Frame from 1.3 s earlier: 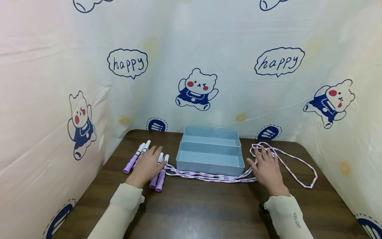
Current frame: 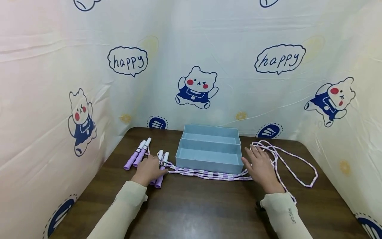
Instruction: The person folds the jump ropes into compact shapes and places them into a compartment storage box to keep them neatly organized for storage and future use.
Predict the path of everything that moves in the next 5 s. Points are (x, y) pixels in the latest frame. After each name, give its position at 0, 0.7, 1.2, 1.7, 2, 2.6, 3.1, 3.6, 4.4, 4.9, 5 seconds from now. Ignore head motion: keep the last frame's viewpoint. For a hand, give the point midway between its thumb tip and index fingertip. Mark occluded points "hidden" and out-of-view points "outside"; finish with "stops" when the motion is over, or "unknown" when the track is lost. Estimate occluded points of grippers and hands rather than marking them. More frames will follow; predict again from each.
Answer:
purple and white beaded jump rope: (162, 166) (161, 162) (163, 155) (180, 149) (188, 151) (205, 158) (205, 156) (205, 152) (185, 124) (181, 122) (182, 123)
left hand: (155, 167) (152, 170) (151, 162) (168, 153) (175, 155) (191, 160) (191, 155) (188, 149) (165, 121) (160, 121) (161, 122)
right hand: (239, 154) (234, 153) (228, 151) (224, 149) (217, 150) (206, 156) (210, 155) (215, 152) (230, 156) (237, 159) (235, 159)

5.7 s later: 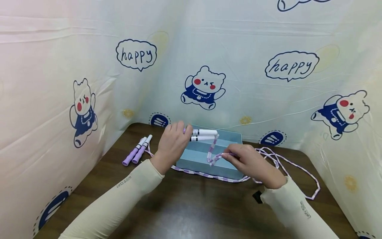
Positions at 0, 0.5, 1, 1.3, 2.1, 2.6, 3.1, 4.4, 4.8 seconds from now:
purple and white beaded jump rope: (201, 135) (204, 143) (208, 150) (211, 154) (214, 157) (214, 153) (213, 148) (205, 139) (205, 141)
left hand: (182, 132) (188, 140) (190, 144) (192, 146) (197, 147) (197, 144) (196, 139) (188, 135) (187, 136)
right hand: (218, 160) (205, 153) (203, 145) (206, 137) (209, 129) (203, 138) (198, 153) (187, 171) (195, 161)

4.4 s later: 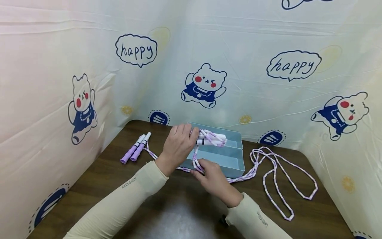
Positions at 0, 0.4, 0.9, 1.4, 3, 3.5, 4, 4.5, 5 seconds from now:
purple and white beaded jump rope: (206, 138) (206, 140) (198, 150) (204, 150) (209, 154) (210, 152) (205, 145) (197, 136) (195, 134)
left hand: (189, 133) (188, 135) (188, 141) (189, 143) (194, 145) (193, 142) (189, 136) (179, 129) (176, 128)
right hand: (187, 170) (195, 161) (194, 148) (198, 143) unknown

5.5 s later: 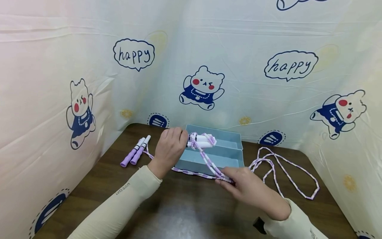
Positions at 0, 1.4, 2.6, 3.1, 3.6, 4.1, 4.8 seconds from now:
purple and white beaded jump rope: (196, 141) (207, 160) (205, 154) (202, 147) (195, 139) (194, 134) (189, 129)
left hand: (178, 135) (189, 150) (188, 144) (182, 138) (175, 134) (172, 131) (167, 125)
right hand: (214, 183) (204, 143) (205, 148) (208, 155) (205, 164) (207, 163) (212, 180)

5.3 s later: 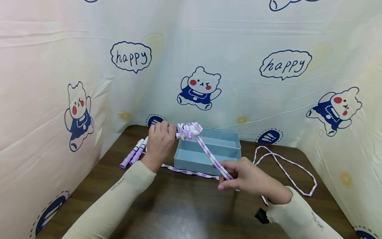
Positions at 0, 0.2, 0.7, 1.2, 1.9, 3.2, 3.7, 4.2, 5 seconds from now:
purple and white beaded jump rope: (188, 131) (190, 133) (200, 145) (205, 157) (211, 162) (217, 149) (216, 147) (213, 140) (209, 137)
left hand: (165, 128) (167, 130) (179, 140) (186, 150) (192, 151) (199, 141) (197, 139) (192, 134) (189, 131)
right hand: (211, 182) (210, 179) (215, 164) (215, 142) (214, 133) unknown

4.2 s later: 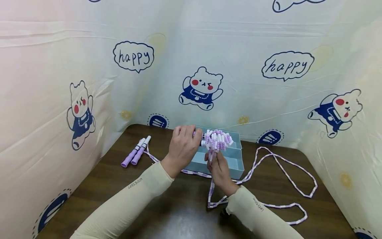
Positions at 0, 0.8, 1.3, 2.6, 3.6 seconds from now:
purple and white beaded jump rope: (215, 140) (211, 137) (206, 135) (208, 140) (214, 155)
left hand: (194, 134) (191, 131) (185, 131) (187, 136) (194, 147)
right hand: (204, 156) (187, 167) (191, 170) (204, 152) (207, 133)

